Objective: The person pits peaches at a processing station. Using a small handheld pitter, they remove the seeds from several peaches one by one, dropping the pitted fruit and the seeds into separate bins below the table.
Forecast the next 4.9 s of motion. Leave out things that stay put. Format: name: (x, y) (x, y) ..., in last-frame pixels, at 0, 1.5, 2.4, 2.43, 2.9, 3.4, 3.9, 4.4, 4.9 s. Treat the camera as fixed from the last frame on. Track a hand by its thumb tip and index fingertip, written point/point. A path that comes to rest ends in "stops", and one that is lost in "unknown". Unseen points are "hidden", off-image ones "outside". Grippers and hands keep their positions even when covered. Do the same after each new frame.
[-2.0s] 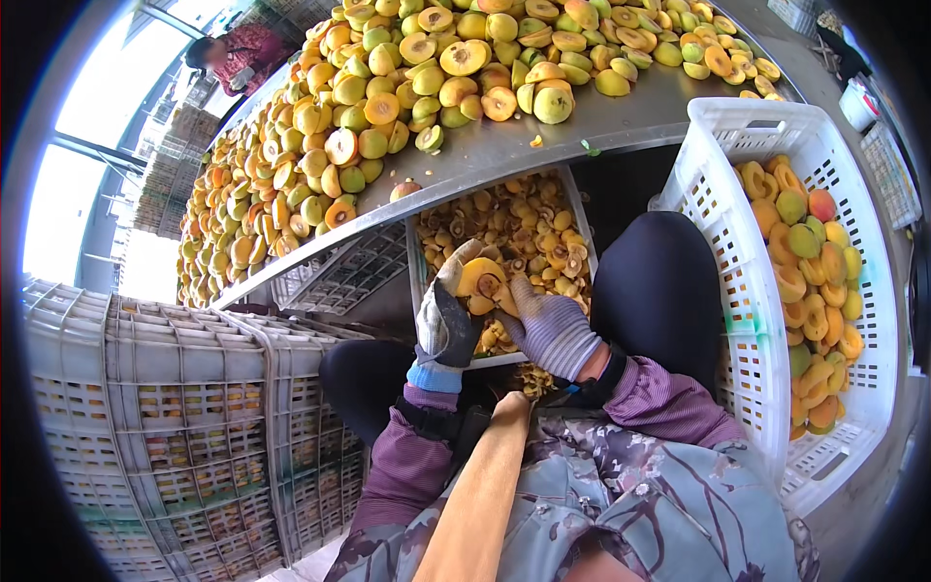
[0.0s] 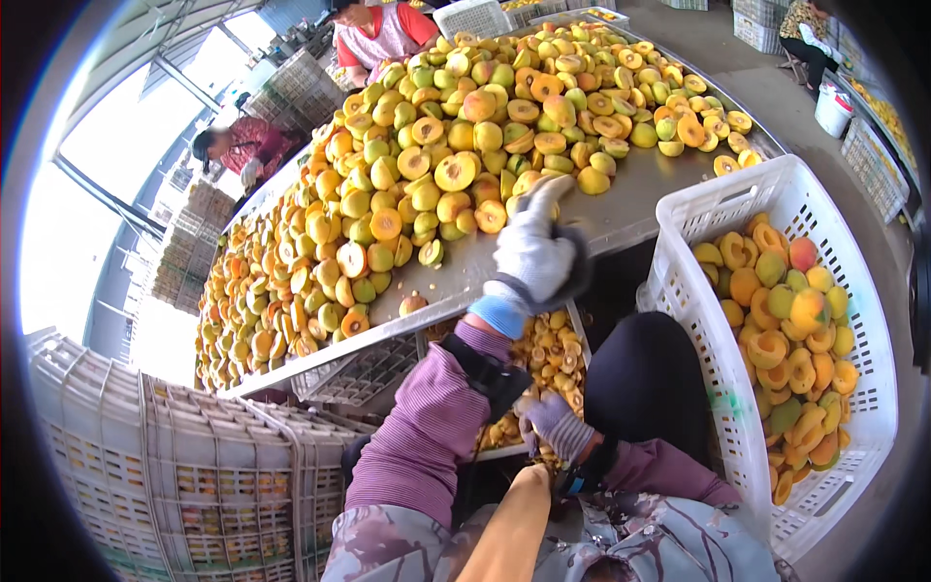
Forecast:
wooden-handled peach pitter: (529, 403) (506, 408) (501, 414) (504, 412) (506, 405) (504, 406) (518, 395) (509, 410) (505, 417)
left hand: (568, 227)/(562, 178) (455, 372)/(492, 369) (452, 385)/(481, 373) (455, 380)/(485, 370) (452, 373)/(484, 365) (455, 378)/(484, 359) (475, 384)/(475, 368) (456, 383)/(469, 359) (468, 383)/(490, 366)
right hand: (509, 406)/(515, 418) (503, 426)/(516, 407) (491, 435)/(498, 410) (495, 432)/(503, 406) (504, 422)/(520, 399) (494, 428)/(496, 412) (507, 411)/(520, 397) (503, 426)/(520, 407) (498, 442)/(498, 429)

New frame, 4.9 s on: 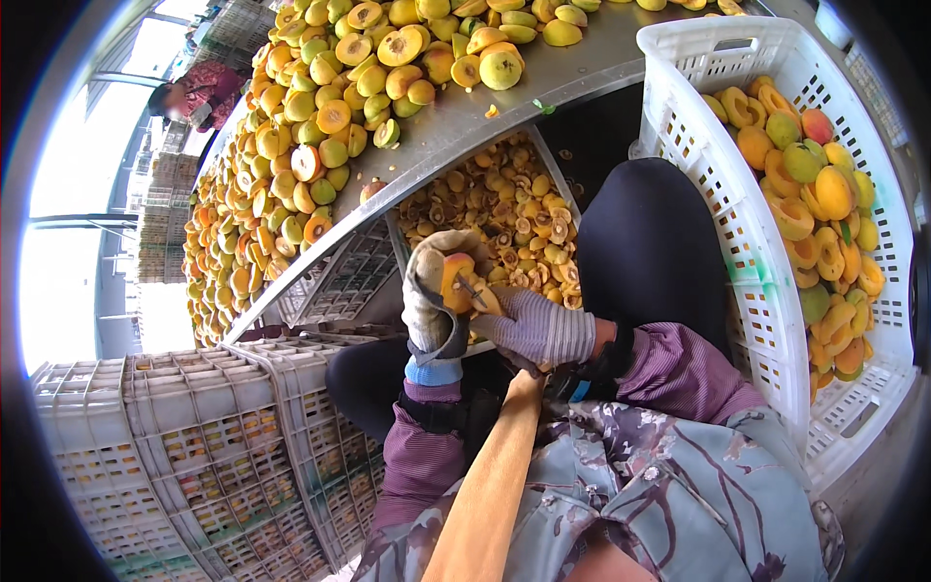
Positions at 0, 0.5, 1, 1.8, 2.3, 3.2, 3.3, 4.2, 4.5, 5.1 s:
wooden-handled peach pitter: (484, 300) (482, 313) (487, 312) (468, 322) (514, 278) (491, 273) (496, 272) (495, 279) (491, 289) (489, 312)
orange-yellow peach half: (458, 282) (463, 290) (466, 275) (416, 281) (809, 144) (834, 197) stops
large yellow-green peach half: (500, 65) (500, 65) (500, 65) (500, 65) (488, 37) (439, 256) (441, 256) (466, 265) (463, 278) (470, 286)
left hand: (427, 262)/(454, 240) (434, 269)/(472, 260) (458, 254)/(468, 257) (377, 259)/(412, 249) (532, 60)/(512, 42) (395, 225)/(441, 218) (396, 232)/(441, 221) (438, 254)/(453, 230) (448, 262)/(466, 244) (448, 264)/(473, 261)
right hand: (478, 330)/(479, 316) (478, 339)/(483, 338) (476, 336)/(478, 324) (465, 333)/(480, 348) (495, 275)/(502, 297) (482, 291)/(497, 273) (481, 292)/(495, 276) (491, 294)/(508, 275) (490, 304)/(505, 281) (477, 337)/(488, 337)

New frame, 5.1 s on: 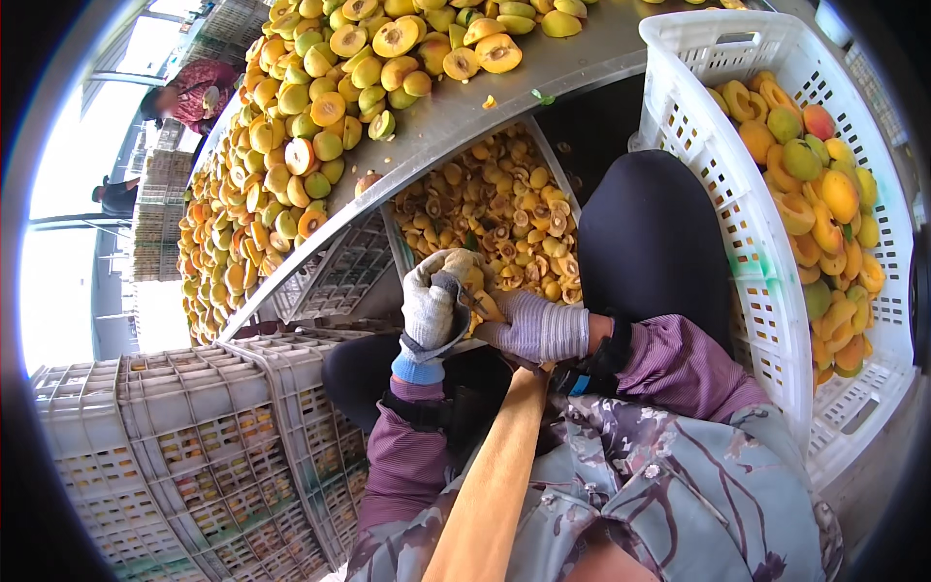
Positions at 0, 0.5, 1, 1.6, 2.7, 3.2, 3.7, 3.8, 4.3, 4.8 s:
wooden-handled peach pitter: (486, 307) (474, 326) (477, 314) (519, 309) (491, 270) (487, 294) (484, 312) (483, 311) (487, 317) (498, 296)
large yellow-green peach half: (467, 281) (470, 299) (446, 262) (765, 142) hidden hidden hidden hidden hidden hidden
small green peach half: (381, 125) (381, 125) (381, 125) (381, 125) (450, 251) (458, 277) (463, 285) (464, 284) (473, 282) (411, 273)
left hand: (445, 258)/(469, 256) (464, 285)/(488, 283) (401, 244)/(446, 230) (516, 90)/(553, 58) (415, 231)/(452, 218) (433, 248)/(466, 251) (446, 253)/(478, 268) (449, 252)/(480, 265) (446, 239)/(481, 266) (375, 256)/(412, 246)
right hand: (474, 332)/(485, 332) (462, 350)/(482, 363) (470, 342)/(493, 359) (502, 286)/(502, 296) (487, 285)/(507, 263) (481, 314)/(495, 288) (476, 346)/(481, 338) (470, 343)/(472, 335) (466, 344)/(483, 349) (479, 300)/(488, 314)

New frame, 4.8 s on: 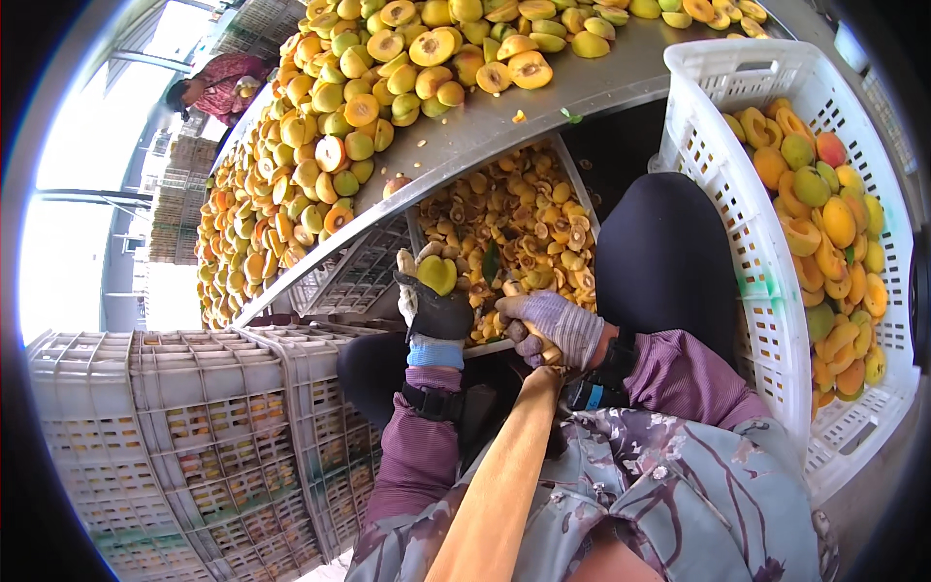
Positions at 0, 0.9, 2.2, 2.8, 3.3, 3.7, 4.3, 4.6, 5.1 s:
wooden-handled peach pitter: (518, 303) (532, 277) (508, 313) (529, 303) (533, 275) (510, 277) (503, 310) (501, 325) (544, 338)
orange peach half: (337, 218) (359, 192) (495, 278) (711, 130) hidden hidden hidden hidden hidden
red-blushed peach half: (396, 185) (396, 185) (396, 185) (396, 185) (431, 217) (463, 247) (479, 287) (486, 288) (545, 140)
left hand: (401, 256)/(437, 250) (362, 192)/(363, 186) (464, 238)/(514, 271) (478, 126)/(497, 108) (402, 176)/(392, 175) (422, 222)/(469, 220) (437, 243)/(499, 267) (448, 233)/(510, 271) (521, 163)/(508, 131)
right hand: (499, 305)/(507, 320) (516, 286)/(523, 300) (496, 345)/(516, 361) (508, 299)/(517, 313) (515, 290)/(525, 310) (502, 294)/(521, 273) (501, 326)/(511, 304) (493, 355)/(508, 361) (507, 311)/(512, 318)

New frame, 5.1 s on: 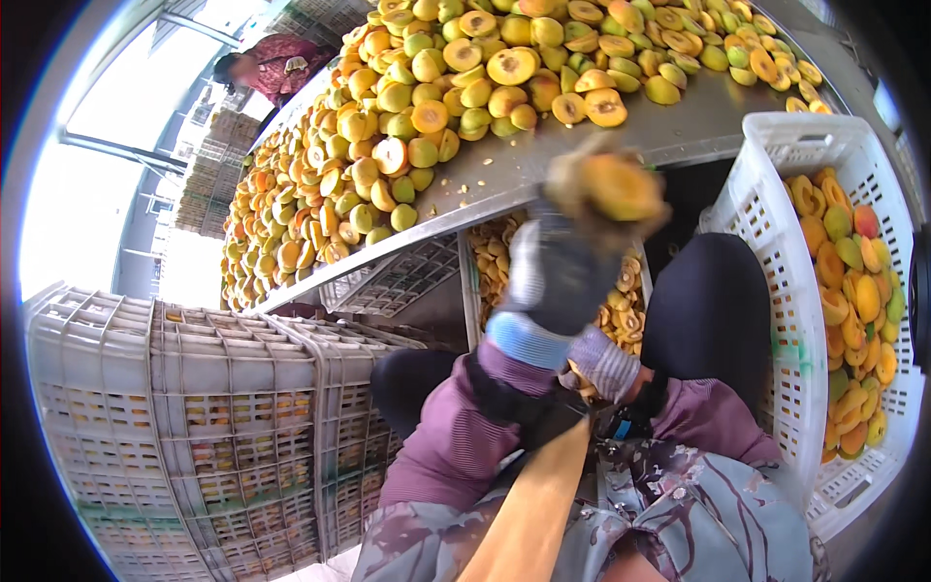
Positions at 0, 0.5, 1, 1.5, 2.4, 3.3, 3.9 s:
wooden-handled peach pitter: (577, 375) (572, 315) (564, 311) (559, 315) (553, 349) (572, 318) (567, 303)
large yellow peach half: hidden (345, 180) (393, 209) (530, 291) (541, 306) (828, 228) (863, 309)
small yellow-green peach half: hidden hidden (441, 183) (441, 183) (441, 183) (441, 183) (485, 226)
left hand: (598, 211)/(581, 171) (378, 196)/(353, 189) (418, 230)/(397, 211) (516, 291)/(527, 263) (542, 283)/(556, 284) (596, 163)/(613, 121) (466, 205)/(486, 196)
right hand: (545, 346)/(548, 352) (555, 324)/(562, 344) (554, 327)/(564, 310) (556, 331)/(575, 310) (536, 369)/(541, 384) (555, 323)/(559, 342) (553, 319)/(572, 306)

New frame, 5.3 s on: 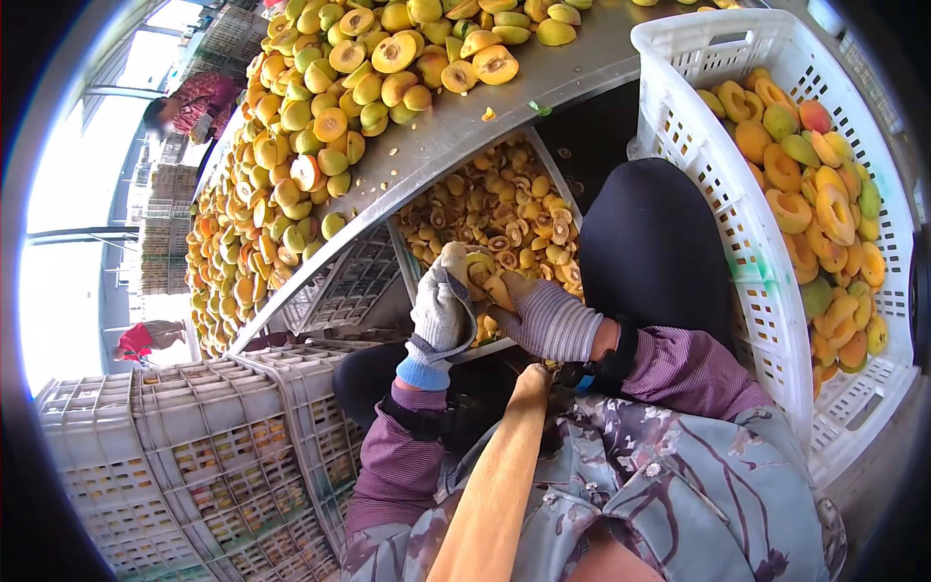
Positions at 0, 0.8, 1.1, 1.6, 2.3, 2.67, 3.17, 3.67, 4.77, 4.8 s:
wooden-handled peach pitter: (499, 292) (495, 291) (491, 300) (498, 312) (492, 318) (494, 315) (508, 283) (498, 270) (495, 310) (496, 308)
small yellow-green peach half: (479, 272) (463, 278) (468, 280) (474, 275) (484, 290) (403, 263) hidden hidden hidden hidden
green-skinned peach half: (333, 226) (333, 226) (333, 226) (333, 226) (333, 226) (333, 226) (370, 226) (425, 227) (481, 274) (482, 272)
left hand: (439, 250)/(473, 255) (440, 253)/(454, 255) (431, 251)/(456, 254) (461, 254)/(485, 271) (442, 257)/(485, 279) (372, 239)/(398, 234) (339, 220)/(323, 222) (399, 226)/(419, 201) (453, 234)/(489, 264) (457, 231)/(490, 263)
right hand: (489, 314)/(500, 296) (489, 307)/(506, 285) (485, 319)/(492, 297) (491, 339)/(489, 342) (481, 344)/(508, 366) (476, 325)/(493, 340) (494, 296)/(509, 318) (489, 290)/(504, 269) (480, 332)/(486, 331) (479, 328)/(485, 328)

